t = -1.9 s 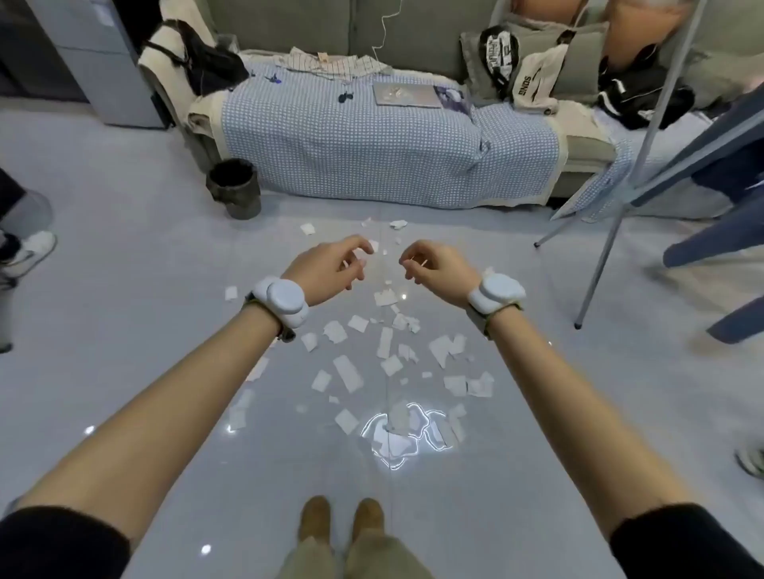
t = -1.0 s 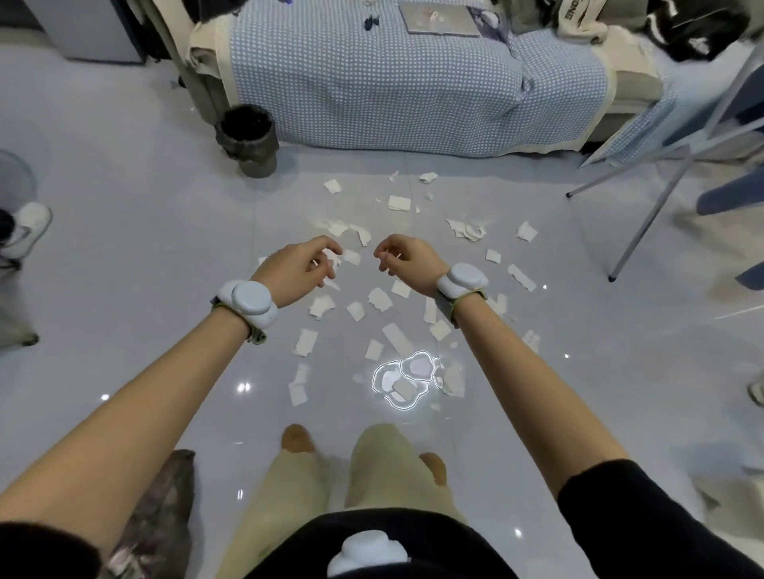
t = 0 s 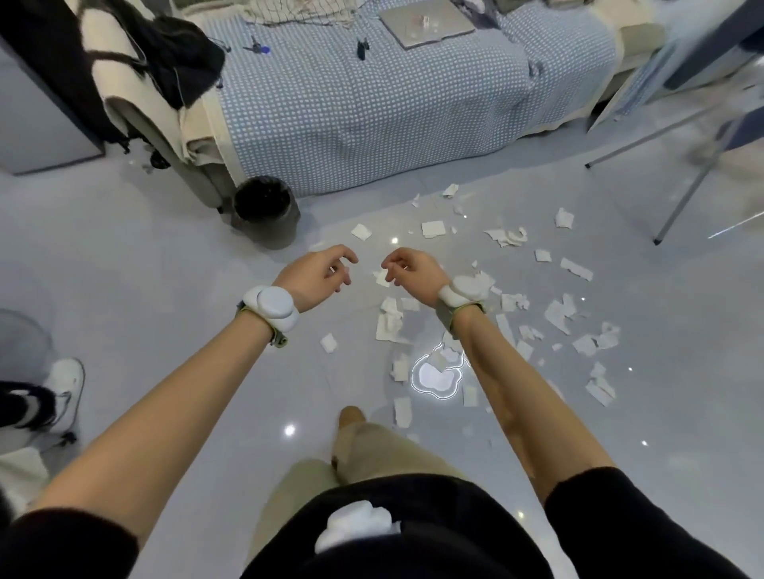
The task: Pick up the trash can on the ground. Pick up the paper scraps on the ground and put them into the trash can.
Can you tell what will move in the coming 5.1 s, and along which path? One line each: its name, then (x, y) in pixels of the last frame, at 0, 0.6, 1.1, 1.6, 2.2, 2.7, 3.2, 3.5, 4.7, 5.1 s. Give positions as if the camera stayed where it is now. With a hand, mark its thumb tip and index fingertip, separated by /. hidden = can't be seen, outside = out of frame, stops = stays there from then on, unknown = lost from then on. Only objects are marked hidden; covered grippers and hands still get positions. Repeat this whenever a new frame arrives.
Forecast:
trash can with black liner: (265, 211) (265, 211) (265, 211) (265, 211) (266, 215) (306, 216) (314, 216) (315, 218) (349, 241) (348, 243)
small square paper scrap: (361, 232) (361, 232) (361, 232) (361, 232) (361, 232) (361, 232) (363, 217) (364, 207) (333, 252) (333, 252)
small white paper scrap: (330, 343) (330, 343) (330, 343) (330, 343) hidden hidden hidden hidden hidden (357, 265)
left hand: (342, 269)/(356, 264) (204, 142)/(223, 143) (223, 102)/(236, 104) (267, 160)/(278, 163) (290, 195)/(292, 189) (321, 195)/(317, 186) (328, 195)/(325, 188) (331, 198)/(327, 190) (371, 237)/(370, 229) (370, 239)/(367, 230)
right hand: (393, 267)/(383, 269) (254, 165)/(254, 170) (257, 124)/(255, 129) (284, 183)/(290, 185) (282, 200)/(290, 203) (344, 196)/(340, 202) (350, 236)/(352, 232) (361, 212)/(361, 209) (331, 334)/(333, 328) (380, 273)/(378, 268)

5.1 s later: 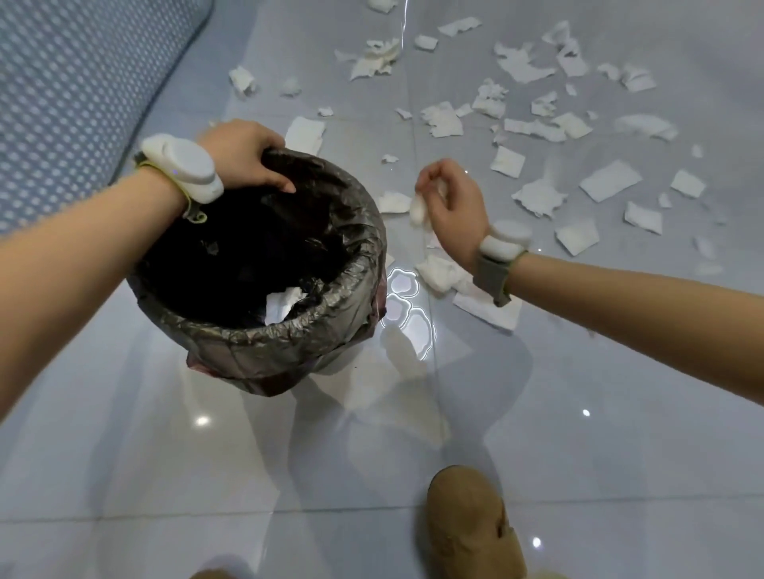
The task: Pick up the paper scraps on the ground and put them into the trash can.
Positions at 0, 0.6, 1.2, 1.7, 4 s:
trash can with black liner: (260, 269) (264, 270) (243, 288) (221, 281) (257, 220)
small white paper scrap: (419, 210) (254, 274) stops
crumpled paper scrap: (441, 273) (441, 273) (428, 206) (225, 191) (378, 243)
left hand: (295, 190)/(267, 171) (316, 198)/(328, 157) (302, 214)/(277, 172) (213, 161)/(211, 151) (266, 138)/(239, 129)
right hand: (434, 194)/(416, 188) (428, 232)/(443, 218) (438, 211)/(435, 216) (218, 164)/(199, 128) (366, 219)/(365, 211)

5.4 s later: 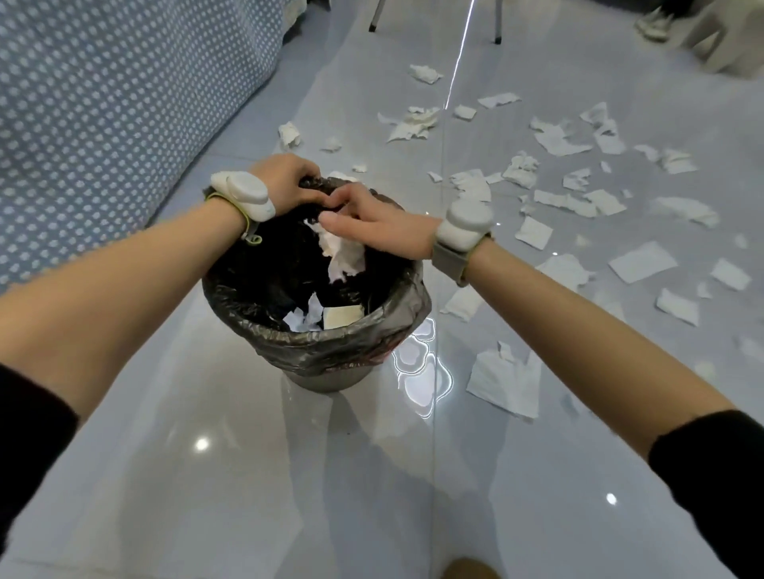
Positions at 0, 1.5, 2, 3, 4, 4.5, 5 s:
trash can with black liner: (318, 286) (364, 279) (355, 291) (369, 285) (400, 293) (444, 261) (546, 310)
small flat paper scrap: (463, 303) (489, 296) (359, 229) hidden hidden hidden hidden
large flat paper scrap: (506, 382) hidden (388, 269) (365, 311) hidden hidden hidden
folded paper scrap: hidden hidden hidden (589, 377) (428, 278) (436, 293) (436, 293)
left hand: (330, 198)/(308, 196) (396, 205)/(367, 193) (386, 201)/(370, 194) (408, 210)/(378, 197) (426, 204)/(413, 200) (468, 189)/(429, 179) (570, 230)/(531, 219)
right hand: (325, 214)/(329, 205) (476, 294)/(478, 312) (393, 251)/(393, 189) (566, 394)/(571, 393) (437, 251)/(429, 219) (577, 282)/(575, 273) (637, 426)/(670, 404)

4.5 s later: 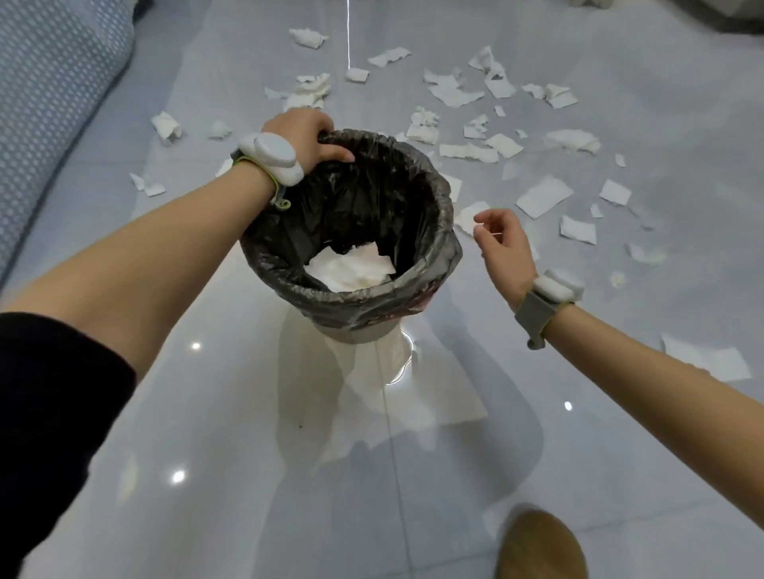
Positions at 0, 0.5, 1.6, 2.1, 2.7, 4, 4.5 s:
trash can with black liner: (352, 234) (459, 261) (508, 285) (511, 289) (489, 291) (431, 231) (413, 226)
long paper strip: (707, 361) (707, 361) (707, 361) (677, 356) (602, 321) hidden hidden
left hand: (357, 155)/(316, 151) (465, 179)/(426, 174) (503, 210)/(481, 194) (532, 206)/(521, 201) (498, 219)/(487, 205) (390, 177)/(376, 181) (376, 171)/(364, 172)
right hand: (477, 228)/(474, 220) (558, 345)/(582, 319) (649, 206)/(623, 183) (684, 363)/(706, 351) (648, 307)/(631, 309) (531, 252)/(525, 219) (506, 235)/(476, 220)

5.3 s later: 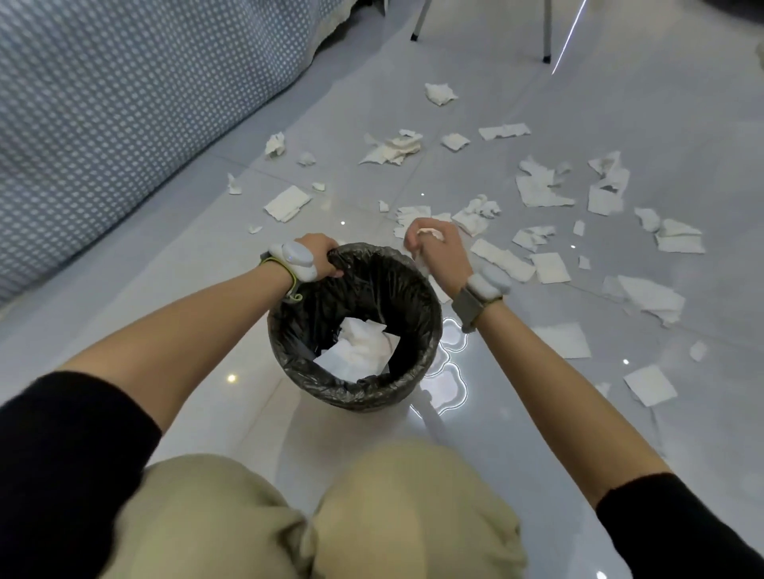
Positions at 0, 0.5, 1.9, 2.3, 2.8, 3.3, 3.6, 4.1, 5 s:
trash can with black liner: (356, 326) (354, 325) (390, 331) (399, 328) (403, 325) (408, 334) (405, 337) (405, 332) (394, 319)
small rectangular paper scrap: hidden hidden (596, 473) (609, 419) (587, 413) (499, 293) (447, 322) hidden hidden
square paper scrap: (651, 384) (651, 384) (651, 384) (651, 384) (594, 397) (501, 275) (480, 320) (480, 320) hidden
large rectangular paper scrap: (563, 340) (563, 340) (563, 340) (563, 340) (563, 340) (563, 340) (563, 340) (563, 340) (617, 316)
left hand: (343, 274)/(334, 265) (372, 285)/(369, 241) (452, 291)/(439, 273) (464, 286)/(454, 267) (465, 279)/(451, 257) (456, 274)/(454, 260) (455, 272)/(445, 271) (461, 284)/(447, 263) (539, 329)/(521, 322)
right hand: (419, 242)/(408, 248) (502, 309)/(517, 293) (595, 464)/(615, 463) (621, 419)/(628, 415) (592, 406)/(584, 403) (492, 245)/(492, 268) (465, 283)/(445, 285) (523, 350)/(540, 325) (619, 317)/(644, 283)

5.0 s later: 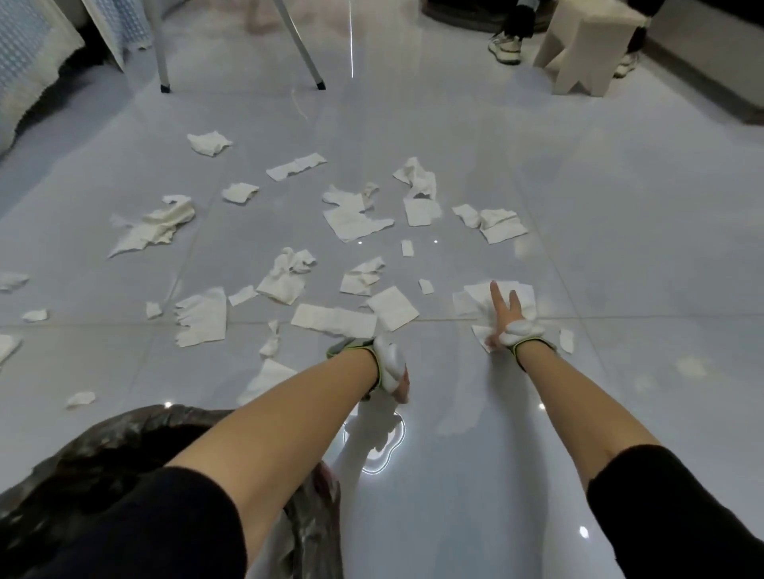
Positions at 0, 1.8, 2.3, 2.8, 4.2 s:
trash can with black liner: (179, 484) (179, 484) (179, 484) (242, 498) outside
large rectangular paper scrap: (483, 338) (466, 424) (272, 385) outside hidden
wide torn paper scrap: (499, 300) (465, 423) (282, 370) outside hidden
right hand: (486, 337)/(493, 288) (464, 394)/(470, 393) (266, 331)/(262, 356) (186, 477)/(218, 371) outside

